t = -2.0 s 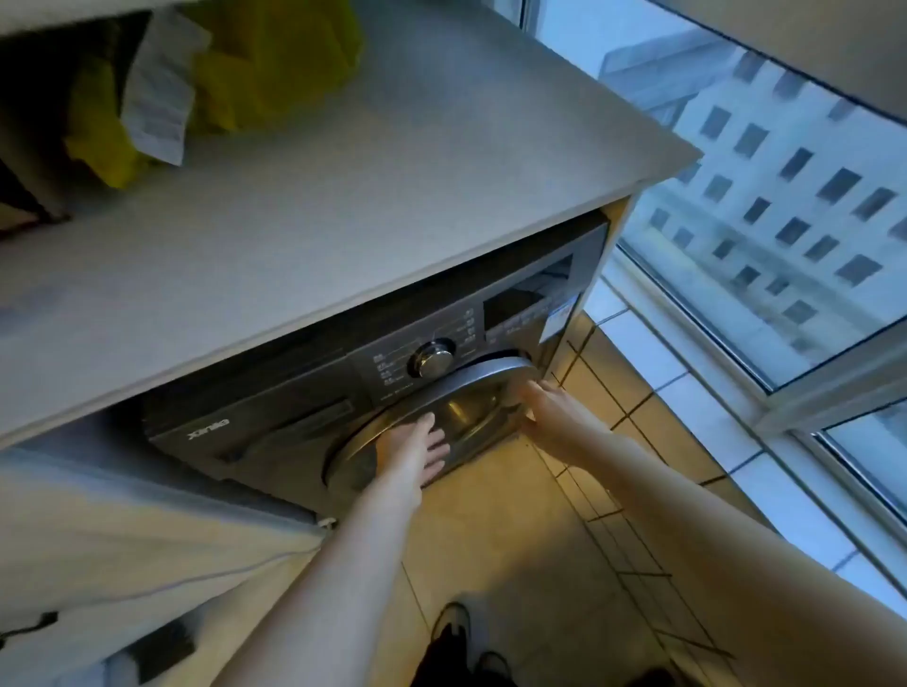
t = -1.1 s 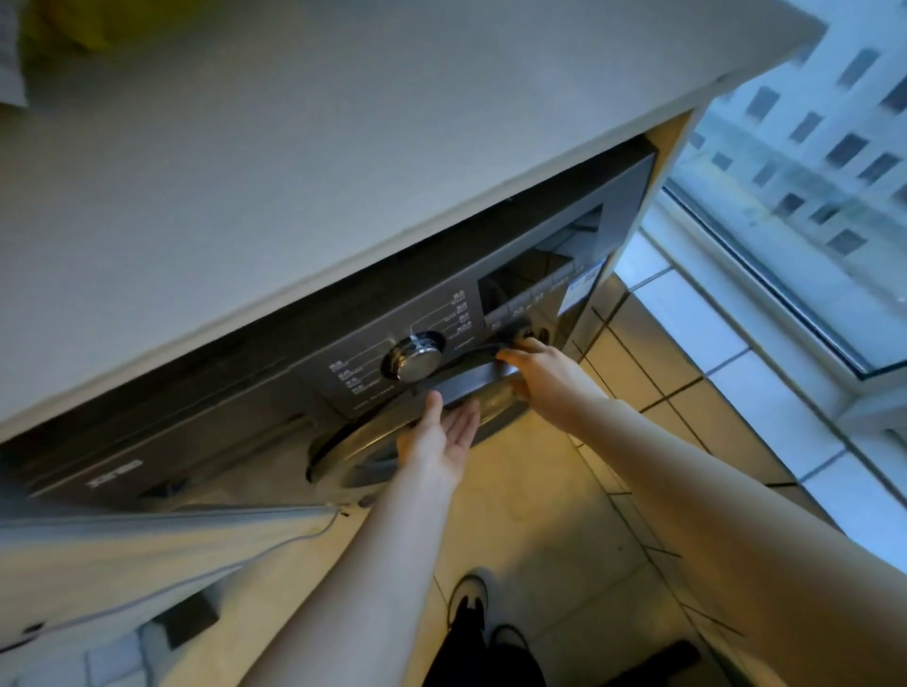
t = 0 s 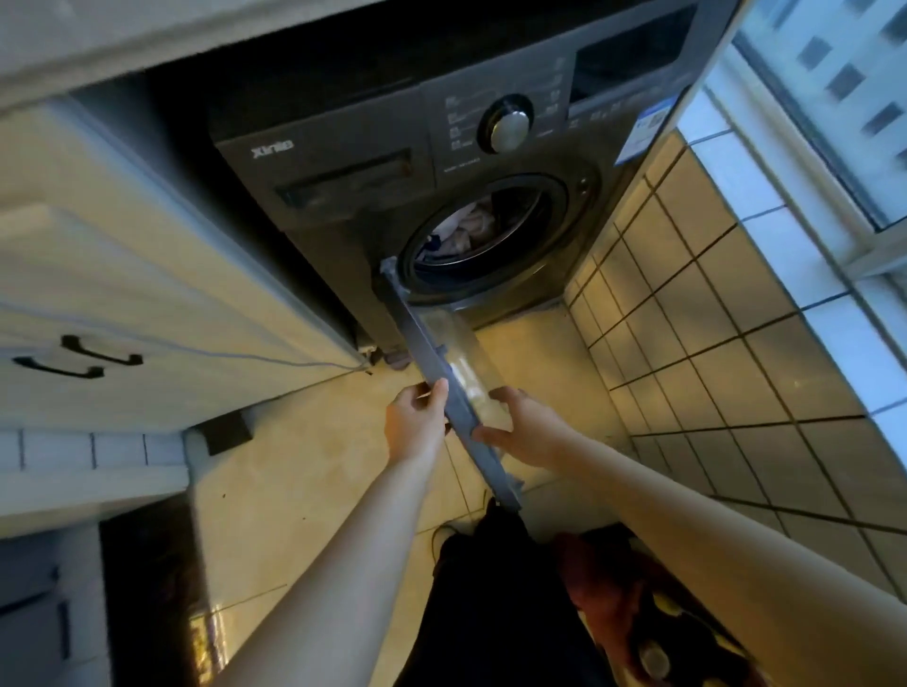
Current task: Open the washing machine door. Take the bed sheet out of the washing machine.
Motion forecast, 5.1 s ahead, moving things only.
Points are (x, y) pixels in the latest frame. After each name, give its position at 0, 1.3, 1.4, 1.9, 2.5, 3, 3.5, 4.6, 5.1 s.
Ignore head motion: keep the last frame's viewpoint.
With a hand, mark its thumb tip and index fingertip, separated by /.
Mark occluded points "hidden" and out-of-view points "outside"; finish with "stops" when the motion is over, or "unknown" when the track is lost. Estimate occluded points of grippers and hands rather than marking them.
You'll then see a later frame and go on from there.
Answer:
round washing machine door: (451, 385) (358, 409) (322, 347) stops
pale pink bed sheet with navy trim: (461, 231) (461, 231) (461, 231) (461, 231) (461, 231) (453, 215) (449, 212) (470, 243) (485, 265)
left hand: (441, 377)/(443, 388) (415, 347)/(402, 319) (440, 330)/(428, 302) (469, 296)/(457, 274) (446, 253)/(418, 217) (420, 204)/(401, 189) (414, 230)/(410, 191) (444, 254)/(443, 245) (468, 242)/(463, 234)
right hand: (472, 430)/(489, 391) (461, 369)/(474, 339) (489, 348)/(496, 315) (504, 275)/(505, 247) (461, 248)/(469, 221) (438, 246)/(449, 208) (453, 226)/(451, 228) (484, 274)/(474, 239) (505, 252)/(499, 241)

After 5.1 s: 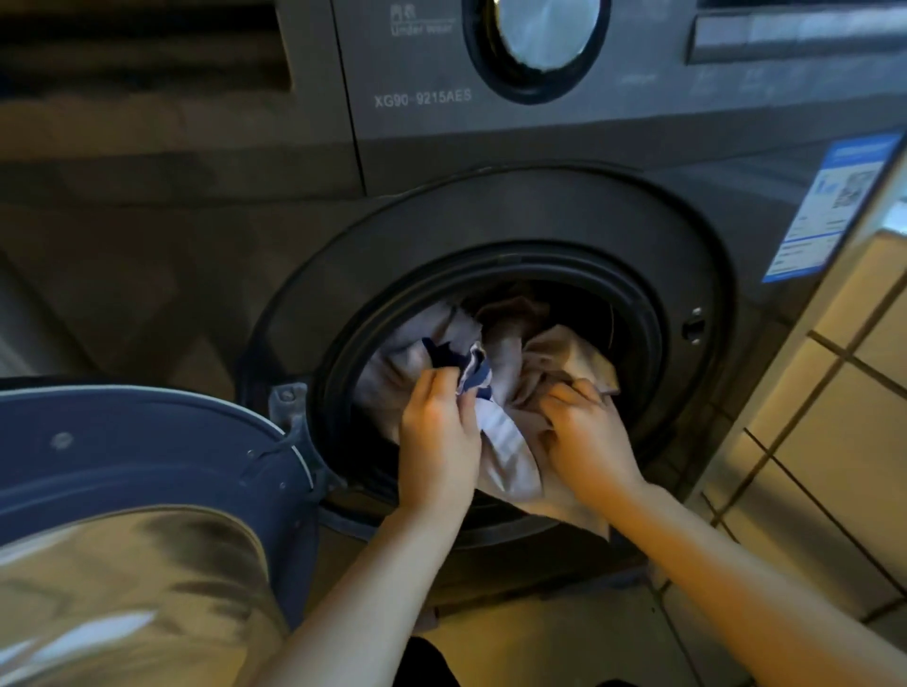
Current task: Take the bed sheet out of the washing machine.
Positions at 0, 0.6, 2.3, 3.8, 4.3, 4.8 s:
pale pink bed sheet with navy trim: (485, 404) (491, 445) (503, 490) (485, 388) (401, 390) (257, 376)
left hand: (471, 388)/(464, 374) (485, 538)/(491, 525) (449, 532)/(413, 495) (506, 495)/(503, 514) (465, 560)/(471, 589) (424, 597)/(402, 617)
right hand: (547, 436)/(536, 413) (514, 449)/(480, 419) (495, 480)/(507, 521) (491, 582)/(484, 546) (500, 530)/(515, 589) outside/(509, 627)

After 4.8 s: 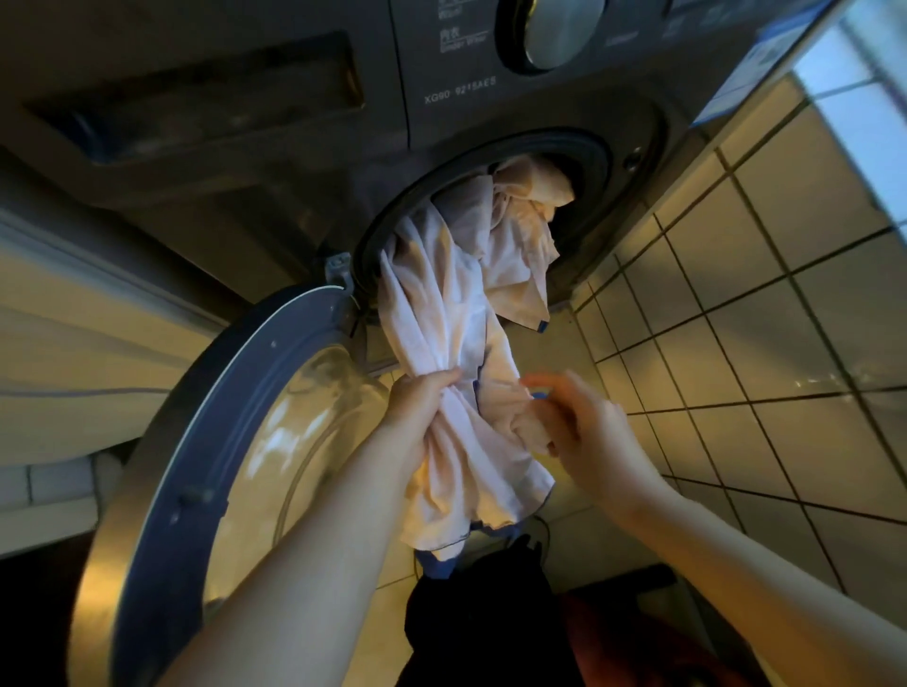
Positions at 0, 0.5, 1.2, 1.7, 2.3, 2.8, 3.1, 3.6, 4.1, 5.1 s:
pale pink bed sheet with navy trim: (468, 361) (471, 375) (452, 387) (446, 374) (451, 380) (459, 371) (472, 357) (496, 363) (449, 334) (455, 365)
left hand: (468, 370)/(451, 375) (458, 401)/(460, 403) (448, 423)/(430, 410) (485, 396)/(441, 385) (473, 455)/(423, 382) (481, 488)/(478, 433) (397, 401)/(401, 398) (457, 323)/(472, 350) (467, 402)/(430, 381) (399, 533)/(418, 483)
right hand: (539, 401)/(520, 385) (567, 379)/(546, 387) (495, 380)/(491, 388) (458, 496)/(431, 476) (454, 307)/(464, 346) (421, 374)/(448, 366) (457, 369)/(473, 361) (486, 405)/(509, 352) (531, 405)/(480, 372) (474, 406)/(442, 412)

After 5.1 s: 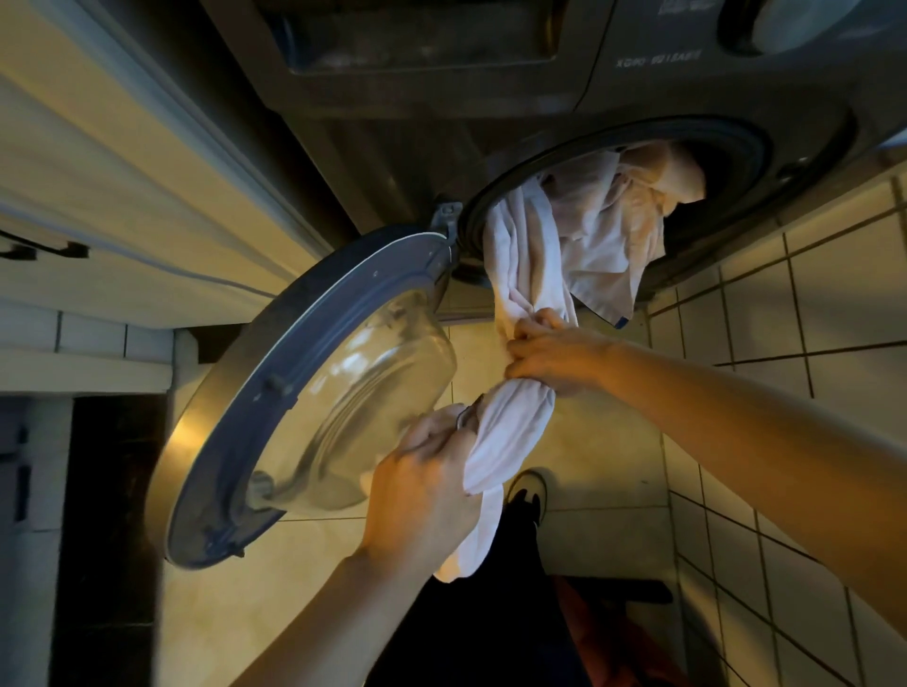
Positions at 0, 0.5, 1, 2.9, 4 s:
pale pink bed sheet with navy trim: (536, 340) (553, 332) (542, 351) (505, 352) (492, 342)
left hand: (453, 478)/(479, 439) (439, 461)/(513, 404) (455, 454)/(485, 426) (452, 443)/(459, 372) (485, 381)/(416, 321)
right hand: (539, 383)/(505, 379) (573, 363)/(553, 339) (580, 432)/(524, 409) (524, 358)/(497, 301) (484, 445)/(492, 393)

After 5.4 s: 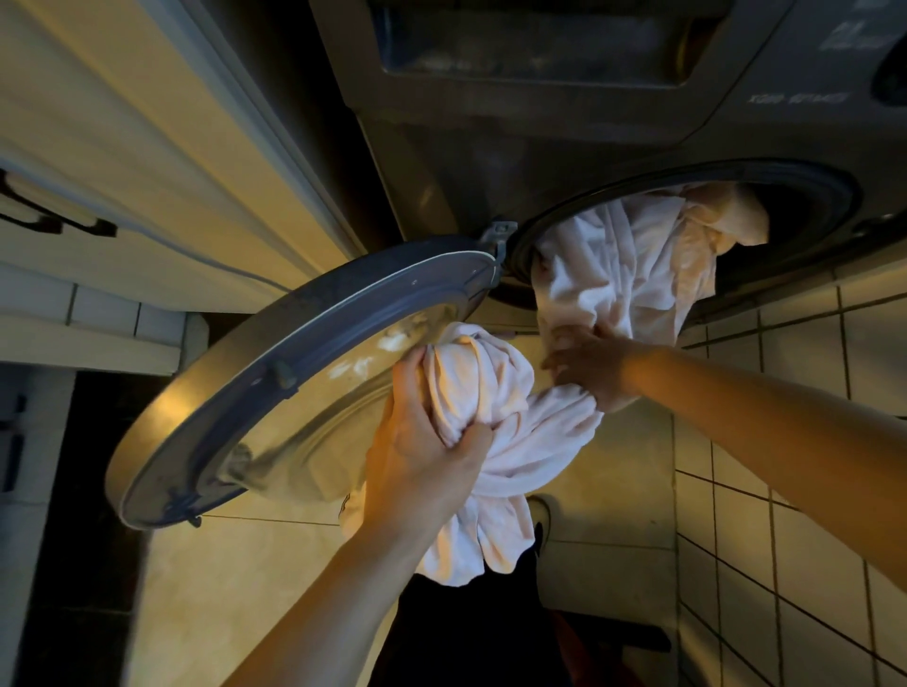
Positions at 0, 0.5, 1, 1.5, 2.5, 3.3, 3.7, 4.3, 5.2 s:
pale pink bed sheet with navy trim: (539, 397) (556, 387) (569, 396) (556, 395) (525, 413) (497, 415) (493, 406) (495, 398) (472, 427)
left hand: (493, 421)/(438, 345) (520, 412)/(453, 336) (529, 415)/(483, 347) (516, 443)/(503, 423) (520, 460)/(482, 413) (465, 461)/(428, 399) (433, 440)/(395, 374) (432, 430)/(388, 389) (425, 455)/(409, 416)
right hand: (571, 407)/(550, 377) (607, 369)/(593, 326) (598, 432)/(585, 343) (555, 446)/(525, 356) (545, 477)/(511, 361) (559, 415)/(492, 353) (593, 399)/(535, 337) (589, 339)/(595, 337) (532, 472)/(475, 407)

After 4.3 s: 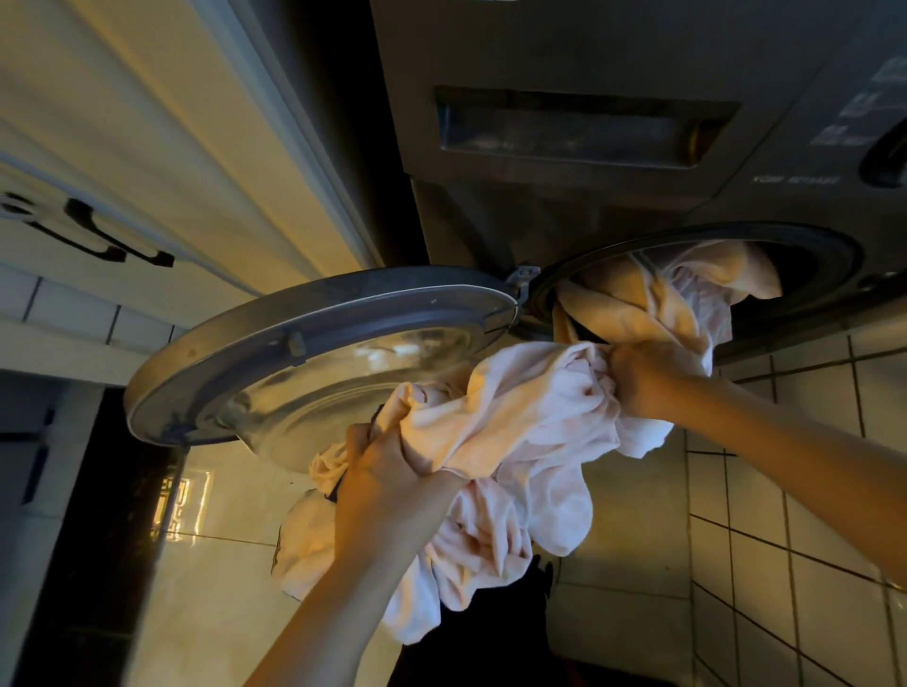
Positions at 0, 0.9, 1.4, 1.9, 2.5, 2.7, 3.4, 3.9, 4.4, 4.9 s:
pale pink bed sheet with navy trim: (517, 432) (497, 458) (487, 459) (488, 450) (494, 449) (493, 452) (423, 469) (413, 462) (410, 476) (386, 475)
left hand: (460, 460)/(418, 418) (452, 484)/(437, 445) (502, 428)/(427, 411) (456, 391)/(433, 429) (436, 420)/(421, 433) (423, 448)/(424, 487) (347, 467)/(339, 449) (308, 458)/(300, 440) (262, 487)/(252, 460) (95, 433)/(129, 379)
right hand: (607, 380)/(613, 378) (555, 504)/(501, 439) (533, 448)/(502, 352) (493, 469)/(490, 411) (519, 494)/(487, 365) (559, 462)/(497, 348) (543, 422)/(486, 360) (586, 406)/(546, 354) (595, 356)/(567, 321) (765, 293)/(698, 239)

